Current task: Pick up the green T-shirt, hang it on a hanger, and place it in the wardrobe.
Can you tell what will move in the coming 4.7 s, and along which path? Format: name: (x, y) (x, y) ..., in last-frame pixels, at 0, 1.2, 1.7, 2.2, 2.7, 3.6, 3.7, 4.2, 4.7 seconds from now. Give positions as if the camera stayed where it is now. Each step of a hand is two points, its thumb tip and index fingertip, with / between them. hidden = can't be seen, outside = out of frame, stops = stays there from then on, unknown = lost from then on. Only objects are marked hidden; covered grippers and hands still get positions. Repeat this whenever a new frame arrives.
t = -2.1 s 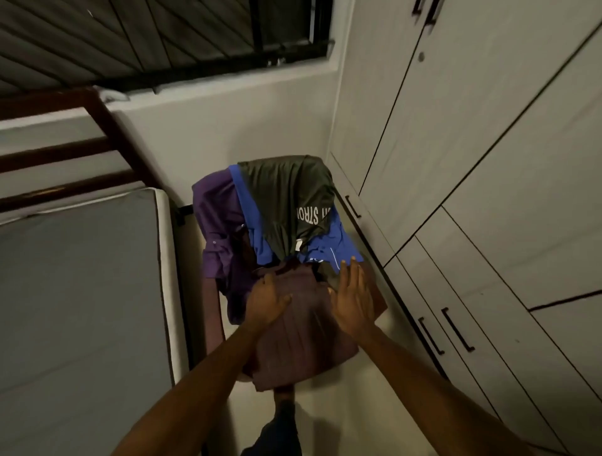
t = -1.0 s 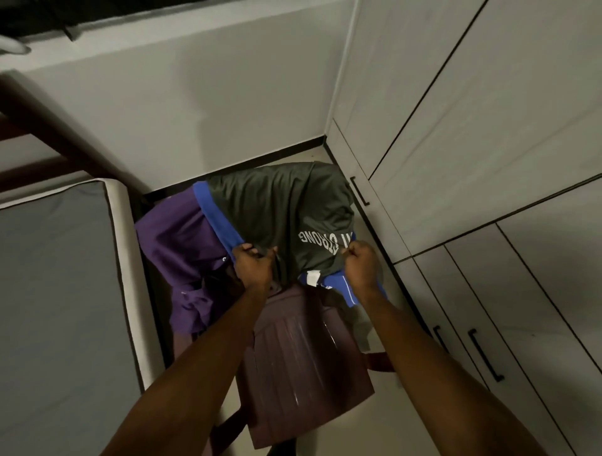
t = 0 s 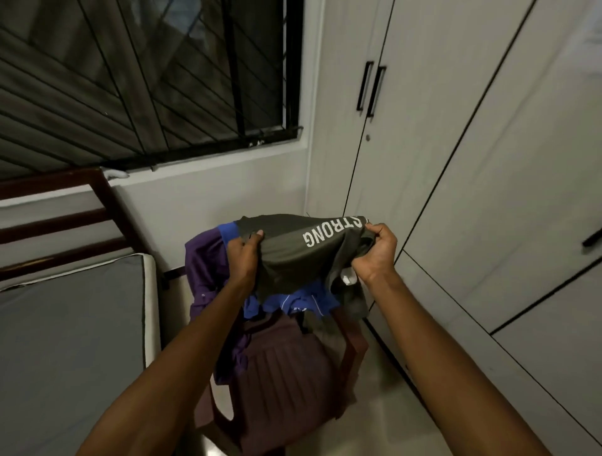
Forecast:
dark green FINISH STRONG T-shirt: (296, 254) hidden hidden hidden hidden outside outside outside outside
left hand: (262, 233)/(264, 243) outside unknown
right hand: (366, 226)/(362, 224) outside unknown

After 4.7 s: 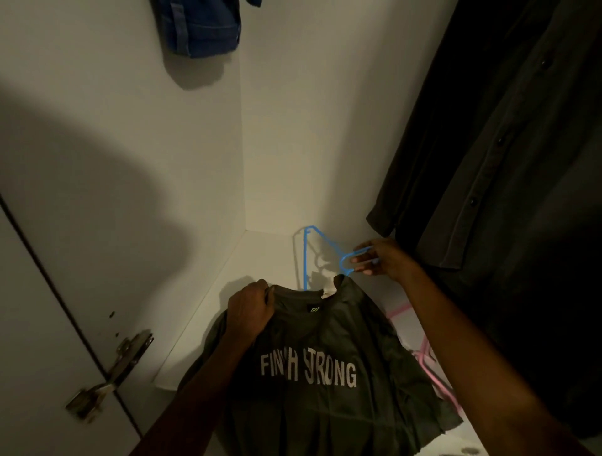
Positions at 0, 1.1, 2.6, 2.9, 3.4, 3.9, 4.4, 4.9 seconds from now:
dark green FINISH STRONG T-shirt: (315, 381) (321, 378) (323, 375) (321, 376) (317, 378) (314, 366) (325, 364) (335, 355)
blue plastic hanger: (325, 265) (302, 206) (328, 267) (318, 277) (317, 257) (318, 234) (338, 224) (355, 203)
left hand: (270, 286)/(264, 298) (264, 269)/(267, 280) (297, 237)/(289, 251) (290, 242)/(288, 255) (293, 256)/(265, 274) (279, 238)/(271, 251) (254, 248)/(260, 235) (272, 216)/(283, 212)
right hand: (371, 253)/(359, 256) (355, 205)/(344, 199) (343, 236)/(337, 240) (320, 244)/(314, 246) (319, 219)/(316, 223) (361, 272)/(358, 267) (400, 258)/(391, 258) (418, 238)/(407, 244)

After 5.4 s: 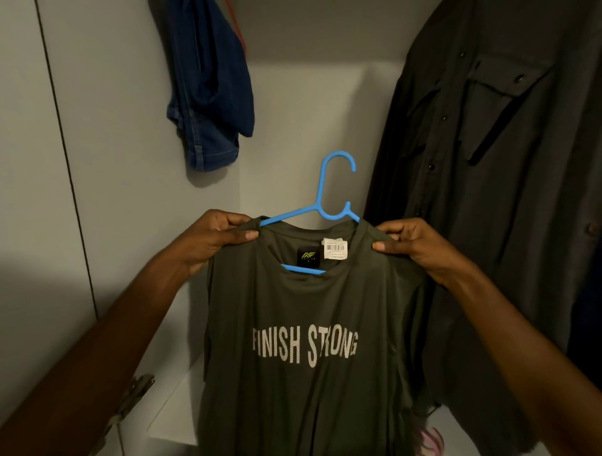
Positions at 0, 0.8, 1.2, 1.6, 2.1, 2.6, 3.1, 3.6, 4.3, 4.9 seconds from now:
dark green FINISH STRONG T-shirt: (310, 348) (314, 312) (338, 288) (382, 237) (422, 170) (438, 129) (455, 115) (468, 124) (469, 138) (456, 180)
blue plastic hanger: (325, 220) (328, 147) hidden hidden outside outside outside outside outside outside
left hand: (254, 234)/(262, 228) (247, 181)/(239, 202) (252, 145)/(250, 172) (289, 109)/(289, 142) (336, 91)/(340, 110) (365, 64)/(362, 82) (385, 26)/(376, 44) (400, 40)/(395, 58) (398, 56)/(396, 83) (408, 170)/(398, 181)
right hand: (377, 248)/(368, 241) (408, 227)/(396, 192) (470, 181)/(446, 194) (569, 54)/(539, 77) outside/(545, 5) outside outside outside outside (476, 160)/(535, 120)

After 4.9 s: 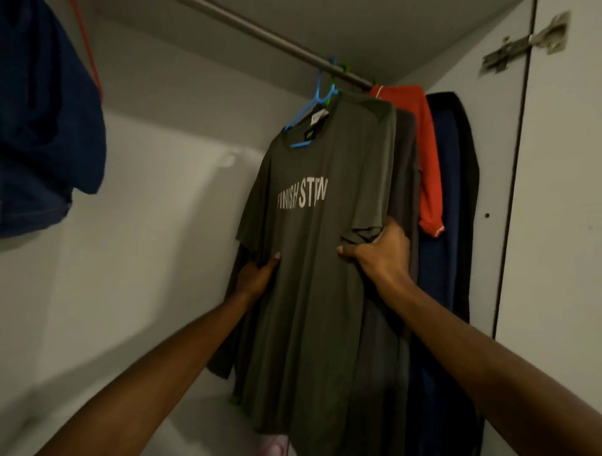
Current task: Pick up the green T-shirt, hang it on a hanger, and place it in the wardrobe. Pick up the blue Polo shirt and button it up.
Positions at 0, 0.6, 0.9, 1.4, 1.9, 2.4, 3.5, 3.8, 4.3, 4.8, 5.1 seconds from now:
dark green FINISH STRONG T-shirt: (315, 263) (319, 261) (313, 265) (338, 298) stops
left hand: (279, 254)/(268, 260) (277, 343)/(262, 336) (242, 426)/(218, 399) outside unknown
right hand: (335, 255)/(368, 229) (343, 402)/(352, 400) outside outside outside unknown

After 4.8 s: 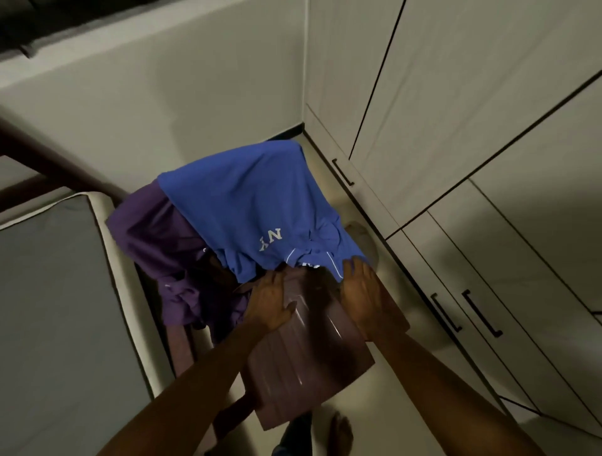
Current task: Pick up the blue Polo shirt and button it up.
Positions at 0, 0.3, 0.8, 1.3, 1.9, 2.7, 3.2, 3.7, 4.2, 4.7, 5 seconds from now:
blue NY polo shirt: (263, 207) (263, 207) (268, 223) (307, 254) outside outside hidden hidden hidden hidden hidden
left hand: (298, 300)/(280, 272) (308, 289)/(291, 261) (318, 286)/(308, 308) (303, 292)/(321, 297) outside unknown
right hand: (345, 290)/(346, 270) (346, 284)/(347, 269) (344, 244)/(344, 242) (411, 330)/(398, 351) outside unknown

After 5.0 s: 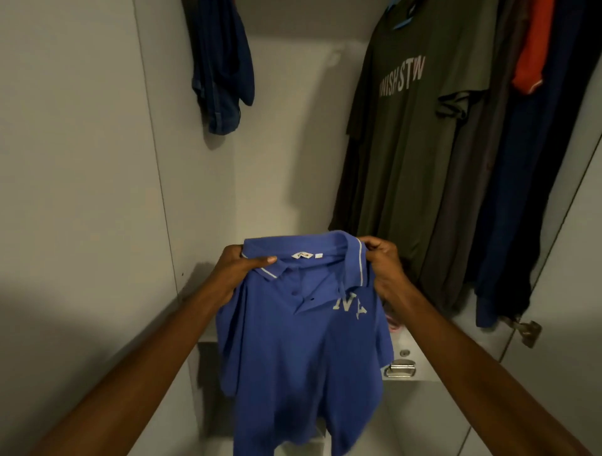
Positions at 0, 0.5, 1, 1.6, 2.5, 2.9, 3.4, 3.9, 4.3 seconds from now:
blue NY polo shirt: (301, 343) (299, 313) (297, 335) (299, 334) (303, 326) (303, 329) (302, 328) (304, 323) (297, 309)
green plastic hanger: (351, 256) (351, 256) (351, 256) (351, 256) (337, 278) (321, 279) (309, 250) (290, 208) (296, 224)
left hand: (274, 256)/(270, 250) (262, 238)/(247, 259) (248, 269)/(248, 283) (260, 274)/(255, 280) (254, 272)/(255, 279) (256, 275)/(255, 282) (265, 279)/(258, 278) (267, 266)/(261, 270) (275, 239)/(263, 243)
right hand: (356, 251)/(348, 243) (334, 252)/(332, 255) (318, 286)/(319, 283) (351, 275)/(355, 267) (338, 268)/(344, 254) (324, 266)/(330, 257) (314, 236)/(313, 233) (302, 207)/(297, 208) (307, 221)/(302, 222)

